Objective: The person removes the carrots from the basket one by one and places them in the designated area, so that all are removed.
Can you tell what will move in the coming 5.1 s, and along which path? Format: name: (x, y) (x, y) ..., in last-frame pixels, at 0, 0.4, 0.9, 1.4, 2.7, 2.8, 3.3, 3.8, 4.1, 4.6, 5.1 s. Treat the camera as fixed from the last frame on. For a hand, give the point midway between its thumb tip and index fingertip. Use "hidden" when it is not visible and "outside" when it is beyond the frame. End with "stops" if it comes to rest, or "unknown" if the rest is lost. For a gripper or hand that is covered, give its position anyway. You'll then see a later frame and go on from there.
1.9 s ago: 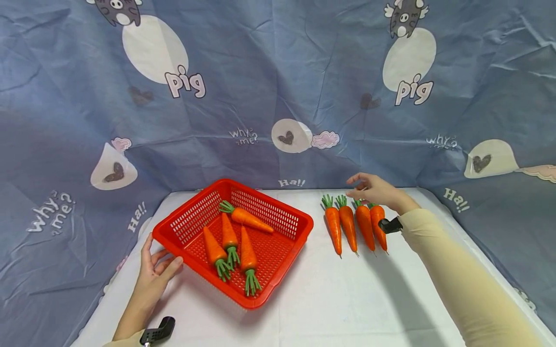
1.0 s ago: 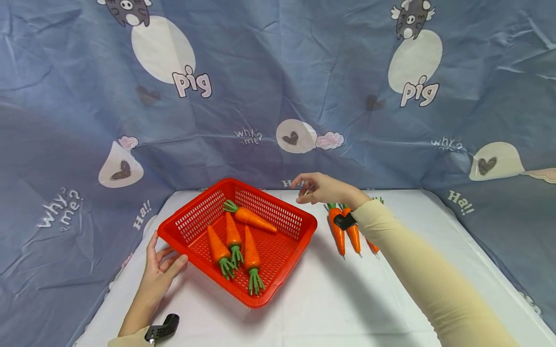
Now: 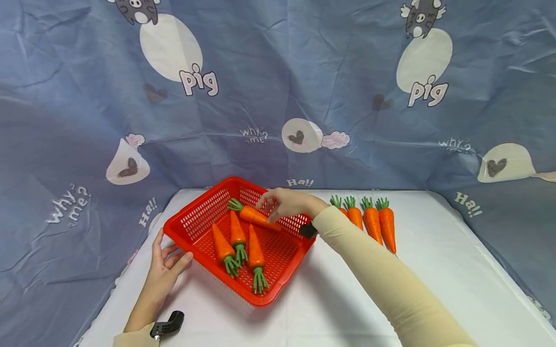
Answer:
orange carrot with green top: (255, 254) (255, 254) (255, 254) (256, 254) (258, 255) (258, 255) (259, 249) (259, 243) (260, 241) (264, 237) (266, 229)
right hand: (257, 217) (249, 229) (248, 245) (249, 248) (251, 247) (251, 246) (258, 245) (258, 242) (259, 242) (261, 240) (264, 233)

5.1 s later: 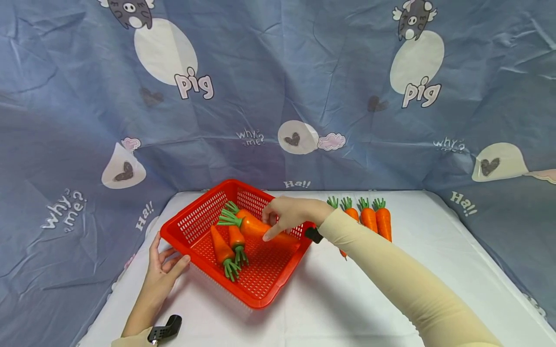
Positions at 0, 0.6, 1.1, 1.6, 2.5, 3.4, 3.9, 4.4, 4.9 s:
orange carrot with green top: (262, 230) (267, 223) (279, 220) (293, 224) (321, 241) (341, 262) (352, 276) (358, 291) (361, 299)
right hand: (261, 235) (266, 228) (278, 225) (291, 229) (316, 245) (334, 262) (345, 276) (352, 291) (355, 299)

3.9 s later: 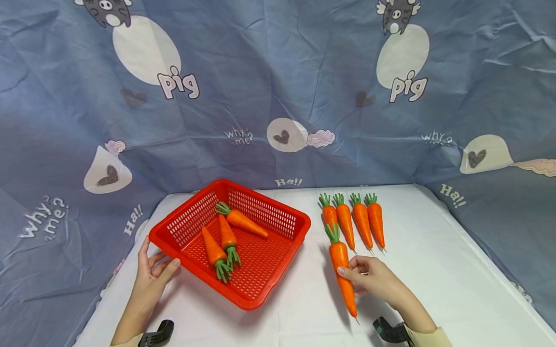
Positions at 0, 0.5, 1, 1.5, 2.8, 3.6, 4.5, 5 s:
orange carrot with green top: (343, 273) (350, 287) (355, 295) (358, 296) (355, 292) (353, 290) (347, 276) (347, 276)
right hand: (336, 273) (344, 288) (347, 295) (347, 296) (340, 288) (344, 291) (347, 263) (331, 244)

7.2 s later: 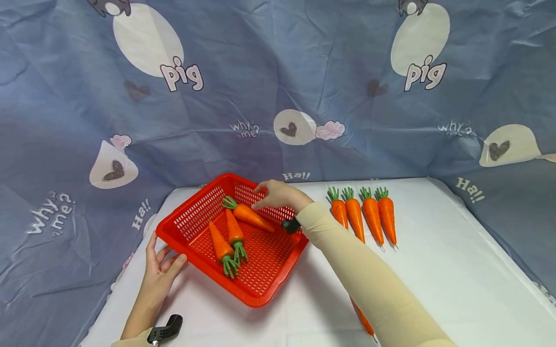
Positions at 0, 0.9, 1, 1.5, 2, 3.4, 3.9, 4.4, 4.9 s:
orange carrot with green top: (248, 216) (248, 216) (248, 215) (248, 218) (249, 220) (251, 226) (250, 225) (258, 219) (264, 212)
right hand: (248, 201) (241, 216) (242, 216) (243, 219) (245, 221) (247, 232) (246, 229) (252, 219) (258, 213)

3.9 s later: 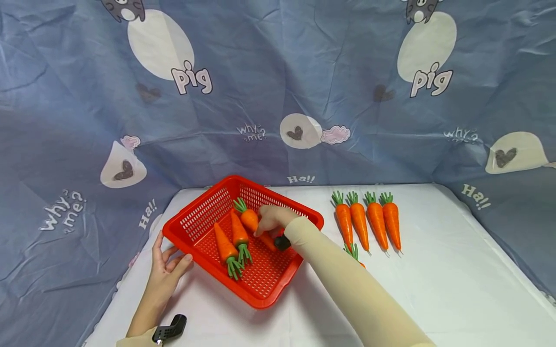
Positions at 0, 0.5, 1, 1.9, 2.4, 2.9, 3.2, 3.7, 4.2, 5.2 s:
orange carrot with green top: (255, 227) (263, 220) (269, 214) (280, 215) (287, 219) (294, 221) (301, 220) (314, 223) (326, 227) (358, 244)
right hand: (251, 231) (257, 221) (263, 215) (274, 218) (280, 222) (287, 225) (294, 223) (308, 225) (321, 229) (352, 243)

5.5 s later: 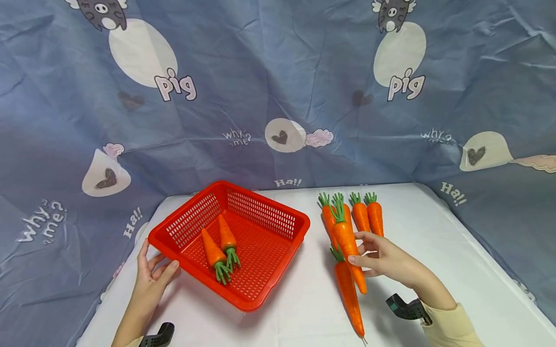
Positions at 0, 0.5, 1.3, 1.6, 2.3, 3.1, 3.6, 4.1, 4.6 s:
orange carrot with green top: (348, 248) (358, 260) (368, 277) (371, 282) (372, 289) (369, 289) (366, 288) stops
right hand: (343, 247) (353, 257) (365, 276) (367, 279) (367, 287) stops

